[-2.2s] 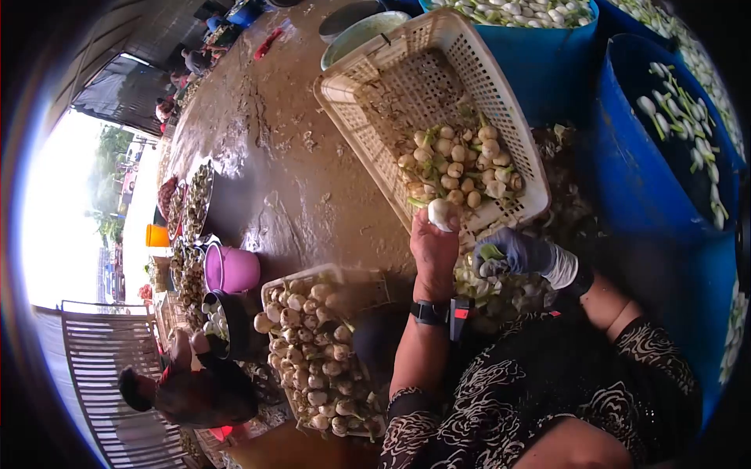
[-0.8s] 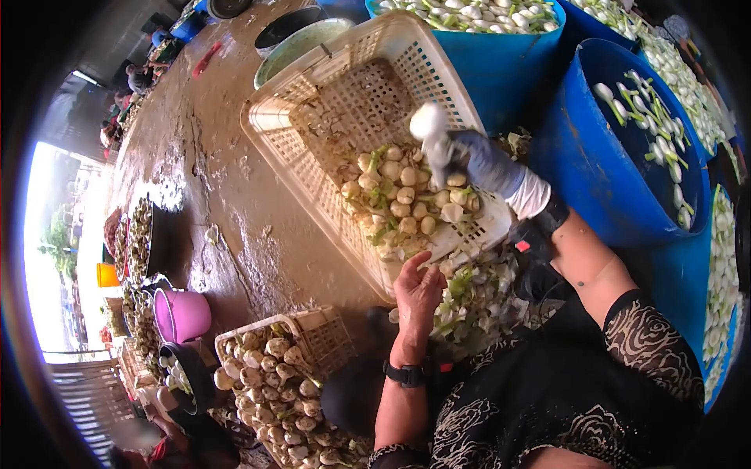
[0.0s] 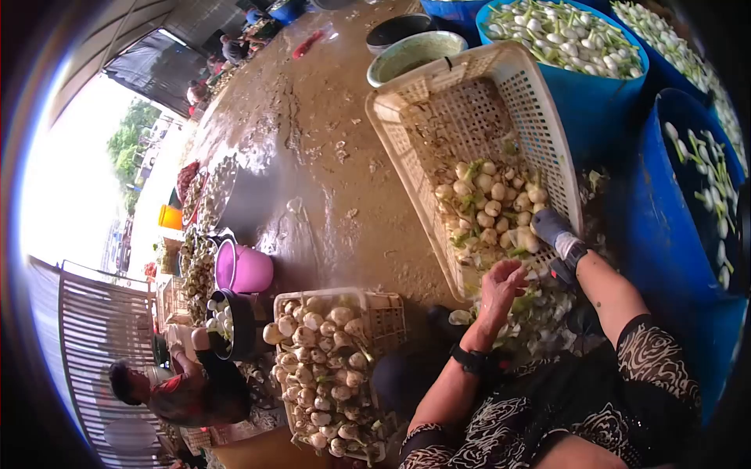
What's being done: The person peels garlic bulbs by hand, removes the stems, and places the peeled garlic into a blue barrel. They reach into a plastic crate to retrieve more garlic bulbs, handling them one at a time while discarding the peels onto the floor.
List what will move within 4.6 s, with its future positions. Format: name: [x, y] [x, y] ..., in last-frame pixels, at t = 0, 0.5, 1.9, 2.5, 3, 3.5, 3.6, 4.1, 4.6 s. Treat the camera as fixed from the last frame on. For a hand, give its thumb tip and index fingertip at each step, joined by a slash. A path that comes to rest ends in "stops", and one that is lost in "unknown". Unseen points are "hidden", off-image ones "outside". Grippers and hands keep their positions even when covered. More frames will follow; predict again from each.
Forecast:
garlic bulb with green stem: [527, 240] [509, 239] [528, 276] [524, 274] [520, 267] [524, 272] [525, 272] [536, 284] [525, 271]
left hand: [525, 268]/[522, 264] [556, 295]/[553, 287] [536, 288]/[523, 257] [538, 287]/[518, 258] [505, 265]/[521, 263] [536, 276]/[528, 273] [535, 279]/[530, 275] [541, 293]/[536, 263] [533, 281]/[516, 253]
right hand: [534, 223]/[538, 221] [525, 248]/[521, 236] [539, 250]/[531, 253] [535, 257]/[529, 257] [538, 265]/[533, 257] [543, 257]/[537, 259] [548, 253]/[541, 258] [547, 250]/[546, 244] [542, 271]/[541, 255]

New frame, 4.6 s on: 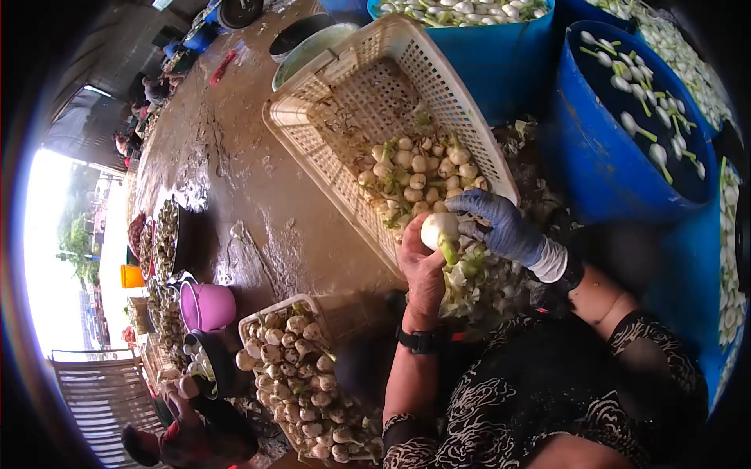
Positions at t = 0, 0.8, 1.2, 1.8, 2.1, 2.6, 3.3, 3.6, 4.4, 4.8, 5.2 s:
garlic bulb with green stem: [440, 231] [450, 239] [445, 236] [445, 246] [428, 243] [461, 212] hidden hidden hidden hidden hidden
garlic bulb with long green stem: [459, 155] [459, 155] [459, 155] [459, 155] [459, 155] [459, 155] [438, 176] [425, 189] [425, 236] [434, 240] [432, 238]
left hand: [455, 239]/[430, 217] [470, 246]/[446, 218] [465, 244]/[438, 226] [437, 237]/[436, 221] [416, 232]/[429, 227] [468, 253]/[475, 262] [490, 252]/[488, 241] [421, 225]/[428, 226] [445, 242]/[413, 230] [416, 240]/[422, 233] [430, 233]/[429, 221]
right hand: [461, 227]/[455, 211] [465, 226]/[465, 220] [465, 225]/[466, 220] [469, 228]/[471, 225] [474, 260]/[460, 247] [473, 226]/[480, 220] [457, 151]/[450, 142] [442, 183]/[435, 176] [422, 219]/[435, 225] [450, 232]/[459, 225] [445, 228]/[439, 220]

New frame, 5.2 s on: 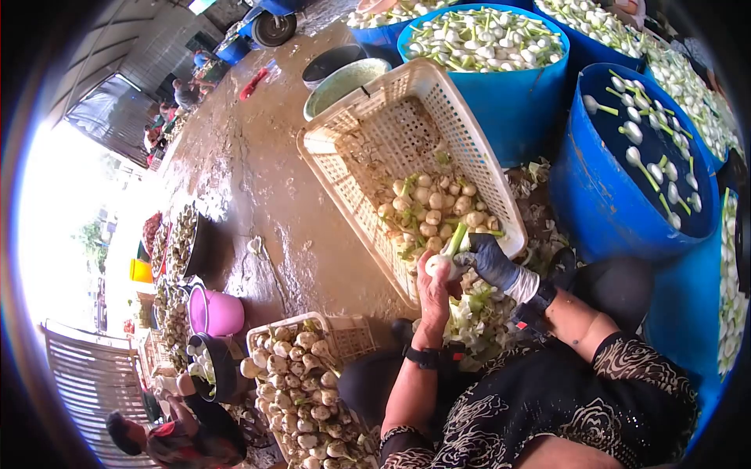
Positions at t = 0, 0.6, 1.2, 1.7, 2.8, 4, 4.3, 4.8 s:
garlic bulb with long green stem: [441, 266] [449, 265] [454, 273] [455, 271] [461, 162] [435, 237] [558, 104] hidden
left hand: [440, 260]/[440, 251] [456, 272]/[446, 254] [457, 287]/[447, 256] [441, 275]/[440, 262] [417, 256]/[428, 251] [434, 258]/[427, 254] [469, 296]/[469, 293] [471, 272]/[461, 271]
right hand: [453, 257]/[449, 251] [461, 237]/[474, 232] [474, 270]/[471, 256] [472, 246]/[473, 246] [474, 195]/[470, 194] [443, 208]/[433, 221] [566, 128]/[528, 103] [421, 211]/[413, 196]

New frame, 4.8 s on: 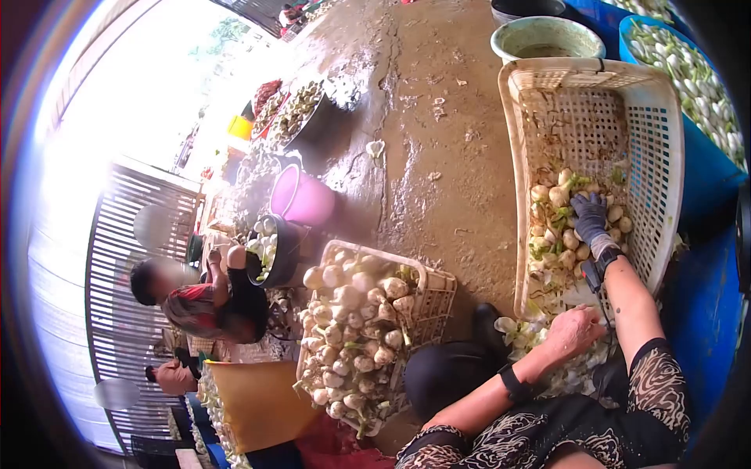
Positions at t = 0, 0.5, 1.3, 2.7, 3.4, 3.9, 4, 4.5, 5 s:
large garlic bulb with stem: hidden [573, 275] [580, 306] [546, 292] [567, 308] [696, 316] hidden hidden hidden
unpeeled garlic bulb with stem: hidden hidden hidden [636, 307] [636, 307] [636, 307] [636, 307] [593, 280] [594, 315]
left hand: [598, 331]/[590, 322] [579, 288]/[567, 262] [574, 323]/[577, 291] [532, 278]/[561, 265] [561, 284]/[587, 268] [568, 297]/[582, 283] [560, 291]/[577, 284] [571, 292]/[568, 281] [597, 327]/[589, 295]
right hand: [575, 218]/[575, 197] [600, 251]/[589, 254] [600, 302]/[600, 292] [590, 355]/[598, 337] [560, 380]/[559, 369] [696, 351]/[687, 296] [704, 326]/[703, 265] [600, 266]/[597, 263] [595, 292]/[594, 290]

